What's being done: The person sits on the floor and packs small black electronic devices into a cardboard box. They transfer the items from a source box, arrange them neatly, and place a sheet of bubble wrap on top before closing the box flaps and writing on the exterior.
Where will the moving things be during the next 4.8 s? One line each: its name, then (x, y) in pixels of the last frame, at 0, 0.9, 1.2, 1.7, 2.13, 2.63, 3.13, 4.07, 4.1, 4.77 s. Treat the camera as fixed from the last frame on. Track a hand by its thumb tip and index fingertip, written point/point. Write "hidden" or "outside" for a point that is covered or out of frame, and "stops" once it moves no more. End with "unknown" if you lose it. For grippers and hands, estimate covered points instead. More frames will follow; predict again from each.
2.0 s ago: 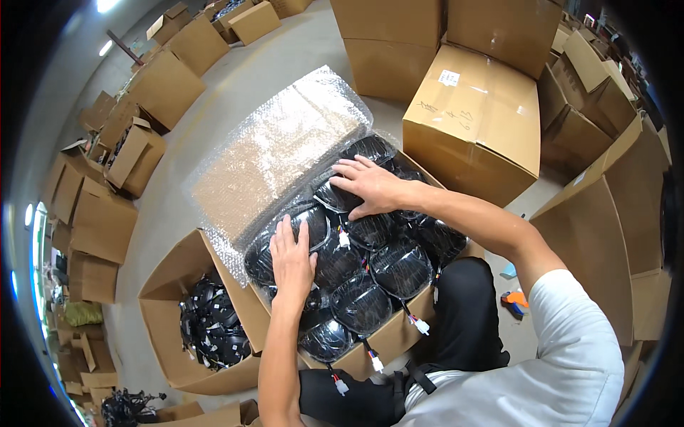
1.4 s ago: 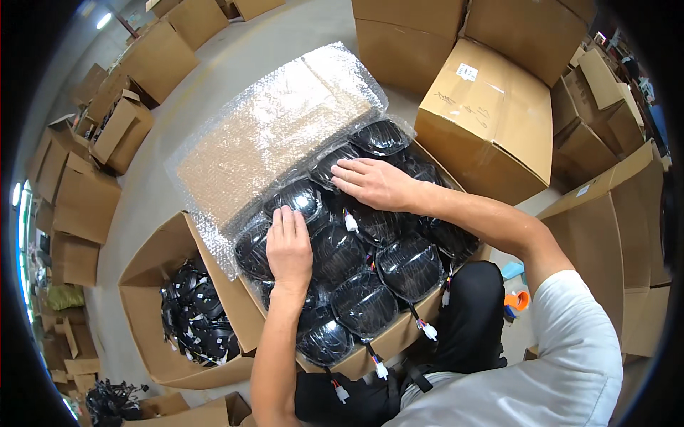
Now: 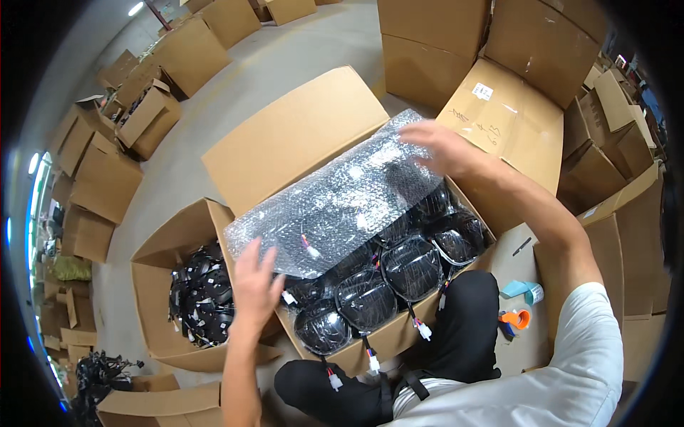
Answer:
bubble wrap sheet: (337, 200) (339, 192) (337, 188) (320, 174) (323, 177) (336, 167) (323, 168) (315, 172) stops
cardboard box with white label: (353, 237) (353, 237) (353, 237) (353, 237) (353, 237) (353, 237) (353, 237) (353, 237) (353, 237) (370, 218)
open cardboard box of loose black devices: (196, 288) (196, 288) (196, 288) (196, 288) (196, 288) (196, 288) (196, 288) (193, 298) (193, 302) (196, 296)
left hand: (271, 274)/(267, 250) (281, 251)/(284, 219) (282, 235)/(293, 208) (296, 213)/(285, 183) (302, 198)/(295, 194) (301, 199)/(297, 186) (279, 211)/(267, 195) (254, 307)/(230, 286) (252, 308)/(228, 289) (206, 273)/(197, 272)
right hand: (422, 154)/(403, 139) (394, 194)/(372, 158) (370, 192)/(348, 166) (346, 176)/(334, 152) (331, 180)/(336, 162) (354, 172)/(363, 156) (367, 166)/(362, 146) (421, 266)/(410, 245) (396, 284)/(383, 265) (306, 349)/(309, 335)

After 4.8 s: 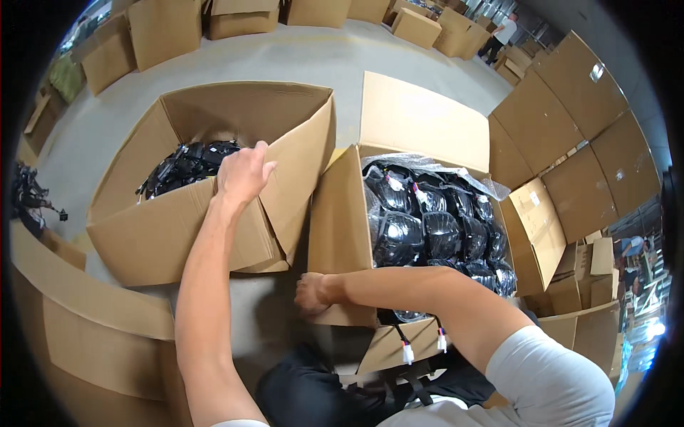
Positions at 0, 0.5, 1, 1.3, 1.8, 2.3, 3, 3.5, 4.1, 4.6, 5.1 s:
cardboard box with white label: (417, 230) (410, 229) (427, 238) (408, 235) (395, 242) (412, 240) (419, 250) (444, 258) stops
open cardboard box of loose black devices: (214, 181) (195, 165) (282, 202) stops
left hand: (273, 165)/(261, 155) (176, 113)/(168, 107) (286, 210)/(278, 202) (245, 224)/(257, 216) (259, 245)/(247, 225) (222, 239)/(213, 228) (279, 274)/(277, 247) (463, 304)/(480, 288) (475, 289)/(482, 269) (448, 313)/(459, 283) (433, 303)/(444, 281)
right hand: (304, 316)/(310, 303) (297, 346)/(320, 299) (314, 356)/(315, 304) (448, 283)/(456, 245) (479, 248)/(461, 257) (510, 247)/(510, 252) (543, 264)/(548, 246) (486, 312)/(484, 306) (472, 312)/(473, 309) (474, 318)/(478, 315) (451, 316)/(459, 313)

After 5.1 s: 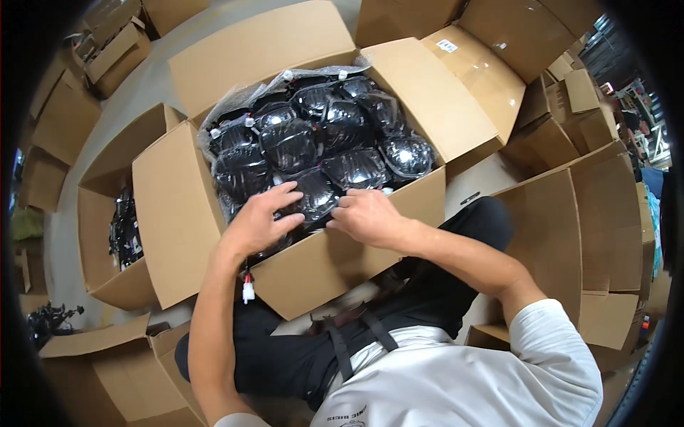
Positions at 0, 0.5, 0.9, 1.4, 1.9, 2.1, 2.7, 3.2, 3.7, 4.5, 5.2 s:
cardboard box with white label: (310, 165) (310, 165) (310, 165) (312, 162) (320, 161) (316, 165) (314, 169) (322, 175) (318, 158) (300, 145) (307, 143)
left hand: (292, 221)/(296, 192) (264, 255)/(266, 216) (251, 230)/(249, 211) (162, 247)/(153, 244) (249, 172)/(239, 144) (312, 179)/(299, 146) (329, 210)/(323, 182) (255, 292)/(263, 257) (239, 270)/(240, 248) (164, 93)/(173, 103) (272, 91)/(258, 86)
right hand: (338, 224)/(349, 217) (239, 281)/(250, 288) (293, 243)/(293, 240) (469, 116)/(486, 120) (391, 114)/(384, 88) (345, 178)/(338, 139) (352, 209)/(332, 185) (442, 191)/(417, 181) (442, 172)/(430, 146) (321, 140)/(325, 106) (312, 140)/(315, 105)

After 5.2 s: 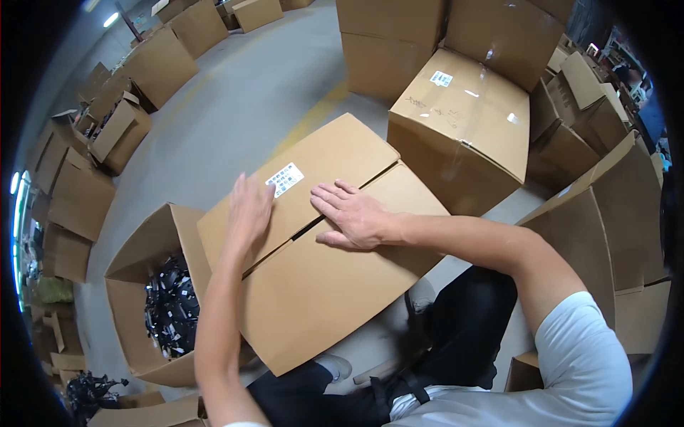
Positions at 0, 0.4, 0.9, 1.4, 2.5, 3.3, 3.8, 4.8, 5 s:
black marker pen: (493, 233) (493, 233) (493, 233) (493, 233) (516, 226) (296, 193) (315, 174) (238, 193) (239, 194)
left hand: (271, 190)/(257, 183) (302, 156)/(282, 163) (293, 158)/(280, 158) (274, 233)/(254, 212) (302, 238)/(276, 216) (293, 225)/(296, 234) (255, 248)/(255, 247) stops
right hand: (324, 239)/(318, 198) (376, 315)/(350, 281) (375, 310)/(340, 268) (463, 348)/(469, 331) (511, 221)/(511, 227) (289, 194)/(297, 209) (299, 173)/(304, 184) (228, 201)/(234, 206) (229, 202)/(234, 205)

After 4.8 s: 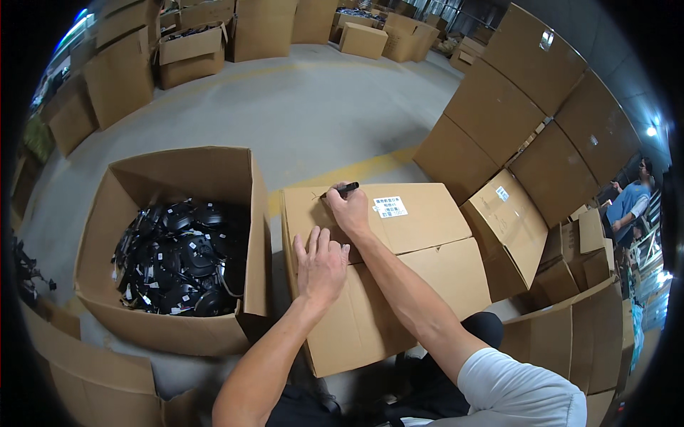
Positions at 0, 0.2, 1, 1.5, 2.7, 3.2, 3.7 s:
black marker pen: (341, 190) (340, 191) (339, 193) (340, 191) (338, 229) (341, 230) (343, 240)
left hand: (347, 247)/(334, 247) (348, 247)/(334, 247) (347, 248)/(333, 248) (346, 247)/(332, 245) (315, 263)/(310, 255) (318, 263)/(310, 259) (314, 259)/(303, 256)
right hand: (331, 190)/(330, 198) (331, 191)/(330, 197) (329, 196)/(329, 201) (336, 192)/(334, 202) (340, 230)/(338, 224) (342, 229)/(341, 227) (339, 243)/(337, 242)

